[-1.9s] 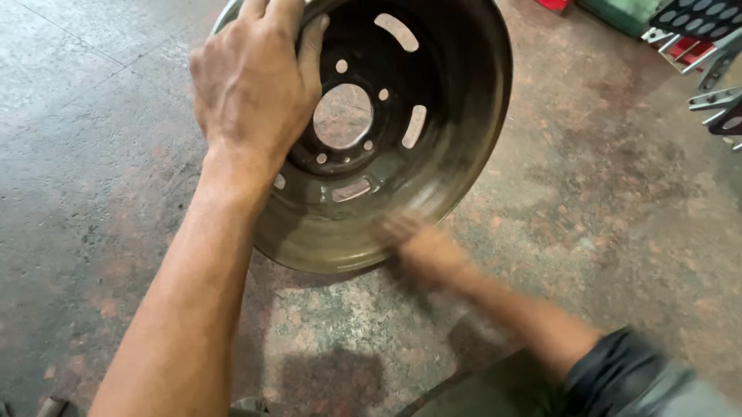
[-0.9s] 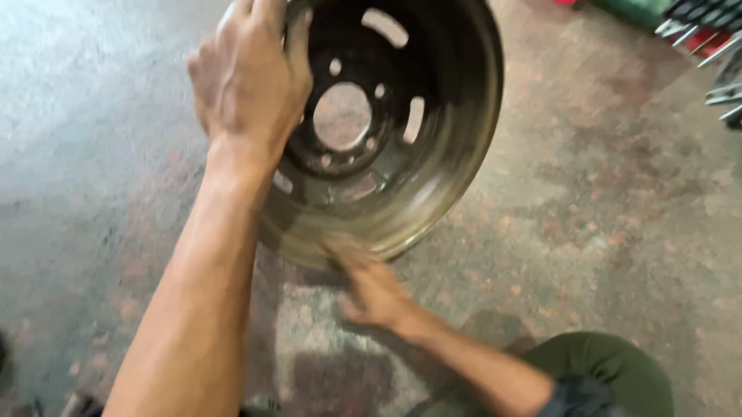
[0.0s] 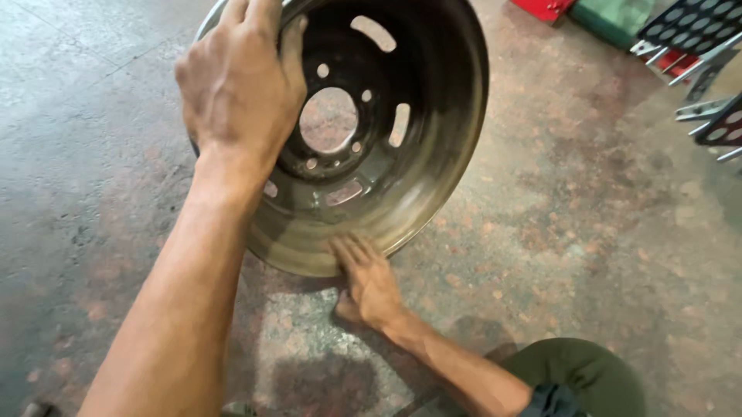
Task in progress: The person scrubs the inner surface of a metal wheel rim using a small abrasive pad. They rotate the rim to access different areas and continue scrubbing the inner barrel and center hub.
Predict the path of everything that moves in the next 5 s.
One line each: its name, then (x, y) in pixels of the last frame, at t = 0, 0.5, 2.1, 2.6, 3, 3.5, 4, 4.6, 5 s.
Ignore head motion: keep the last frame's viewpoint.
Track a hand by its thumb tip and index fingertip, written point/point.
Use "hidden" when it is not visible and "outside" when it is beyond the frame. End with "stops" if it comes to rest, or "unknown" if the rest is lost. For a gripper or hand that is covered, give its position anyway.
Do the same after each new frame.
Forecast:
steel wheel rim: (344, 120) (349, 117) (346, 112) (347, 117) (340, 124) (342, 138) (355, 126) (370, 116) (364, 129)
small abrasive pad: (340, 242) hidden hidden hidden hidden hidden hidden (420, 209) (357, 254)
left hand: (292, 28)/(277, 0) (298, 20)/outside (286, 4)/(282, 3) (291, 12)/(275, 5) (287, 20)/(267, 3) (293, 51)/(269, 33) (316, 48)/(293, 22) (264, 138)/(261, 135) (290, 69)/(274, 19)
right hand: (363, 281)/(345, 237) (358, 281)/(342, 232) (381, 265)/(368, 226) (400, 232)/(389, 197) (454, 192)/(414, 174) (442, 232)/(400, 205) (375, 273)/(349, 230) (433, 226)/(413, 201) (364, 277)/(350, 242)

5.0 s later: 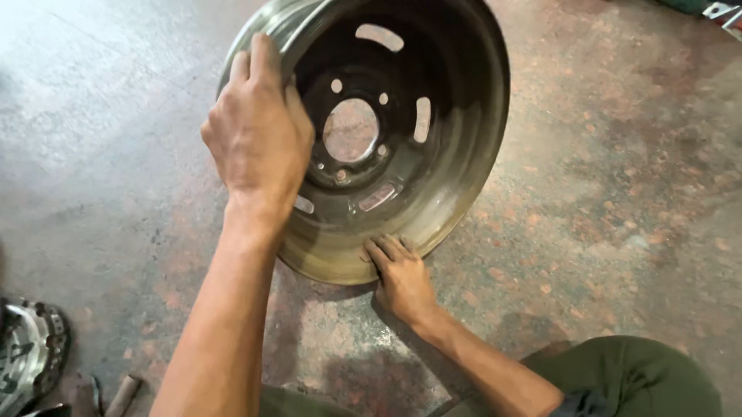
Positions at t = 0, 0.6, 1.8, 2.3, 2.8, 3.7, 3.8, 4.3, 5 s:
steel wheel rim: (365, 130) (363, 135) (355, 125) (357, 131) (355, 136) stops
small abrasive pad: (371, 251) hidden hidden hidden hidden (434, 226) (424, 231) (376, 256) hidden
left hand: (289, 74)/(270, 27) (289, 57)/(291, 29) (305, 20)/(285, 15) (310, 30)/(292, 29) (294, 43)/(278, 55) (289, 54)/(272, 67) (289, 53)/(270, 71) (277, 58)/(261, 79) (293, 64)/(269, 86)
right hand: (378, 274)/(363, 240) (471, 213)/(442, 186) (413, 264)/(403, 216) (414, 242)/(406, 202) (429, 250)/(425, 199) (433, 254)/(417, 224) (416, 268)/(398, 241) (396, 279)/(377, 241) (412, 294)/(389, 245)

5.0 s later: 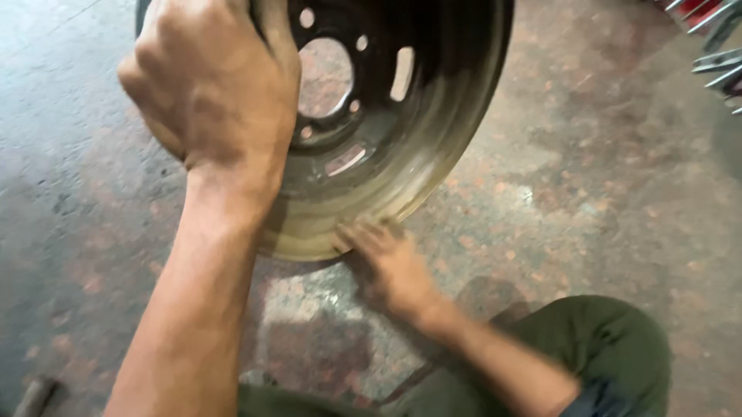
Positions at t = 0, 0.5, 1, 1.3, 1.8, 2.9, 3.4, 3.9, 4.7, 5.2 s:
steel wheel rim: (337, 90) (337, 91) (328, 89) (328, 85) (322, 93) (331, 99) (322, 98) (328, 93) (324, 91) (333, 102)
small abrasive pad: hidden hidden (411, 195) (408, 191) (378, 223) (410, 198) (358, 236) (413, 185) (384, 208) (335, 244)
left hand: outside/(230, 9) (235, 0)/(214, 25) outside/(220, 29) outside/(209, 26) outside/(220, 20) (244, 4)/(230, 34) outside/(223, 27) outside/(224, 39) outside/(225, 23) (235, 0)/(217, 32)
right hand: (386, 266)/(362, 216) (405, 238)/(384, 204) (421, 210)/(409, 190) (428, 224)/(396, 189) (398, 238)/(358, 209) (416, 216)/(391, 213) (383, 242)/(360, 233) (409, 215)/(396, 216) (397, 221)/(377, 220) (385, 236)/(353, 213)

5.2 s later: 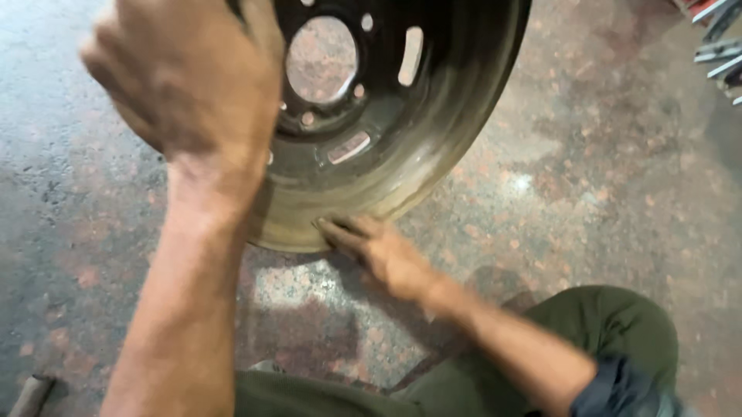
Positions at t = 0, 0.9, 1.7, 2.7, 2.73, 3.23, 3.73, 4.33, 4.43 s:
steel wheel rim: (340, 78) (335, 66) (345, 71) (352, 67) (352, 68) (349, 61) (339, 58) stops
right hand: (383, 221)/(350, 197) (422, 203)/(387, 165) (391, 250)/(366, 197) (383, 244)/(365, 206) (395, 233)/(380, 199) (458, 155)/(422, 114) (460, 148)/(436, 113) (480, 145)/(440, 120) (424, 204)/(391, 163)

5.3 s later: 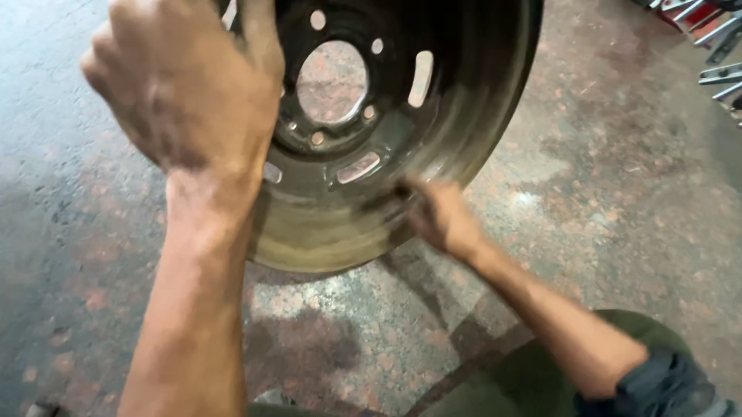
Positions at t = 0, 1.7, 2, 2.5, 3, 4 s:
steel wheel rim: (351, 93) (348, 93) (350, 95) (358, 89) (366, 83) (366, 78)
small abrasive pad: (402, 191) hidden hidden (430, 136) (433, 128) hidden
right hand: (398, 201)/(382, 188) (420, 185)/(406, 155) (412, 183)/(419, 157) (419, 180)/(418, 136) (417, 164)/(421, 125) (339, 214)/(358, 179)

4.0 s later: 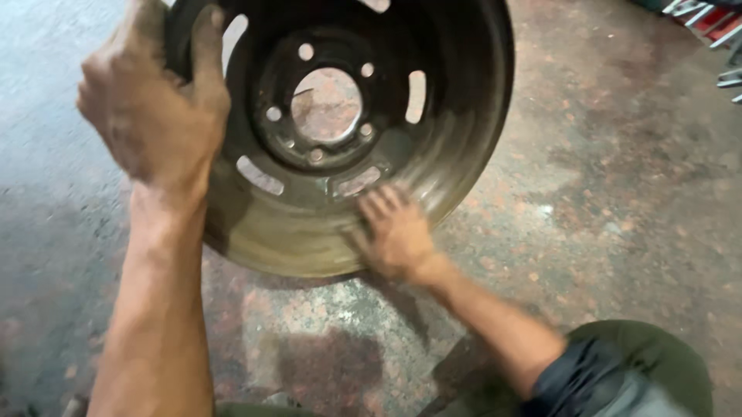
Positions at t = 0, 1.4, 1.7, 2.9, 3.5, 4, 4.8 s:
steel wheel rim: (341, 109) (341, 115) (344, 112) (350, 98) (311, 129) (347, 178) (350, 183)
small abrasive pad: hidden hidden hidden hidden (362, 250) (426, 257) hidden
left hand: (196, 23)/outside (211, 21)/(186, 25) (219, 23)/(192, 26) (178, 13)/(198, 44) (159, 96)/(140, 96) (216, 169)/(201, 177) (221, 163)/(200, 130)
right hand: (339, 231)/(359, 197) (322, 243)/(339, 219) (382, 229)/(380, 202) (225, 160)/(214, 151) (392, 272)/(365, 238) (447, 277)/(421, 239) (296, 263)/(304, 258)

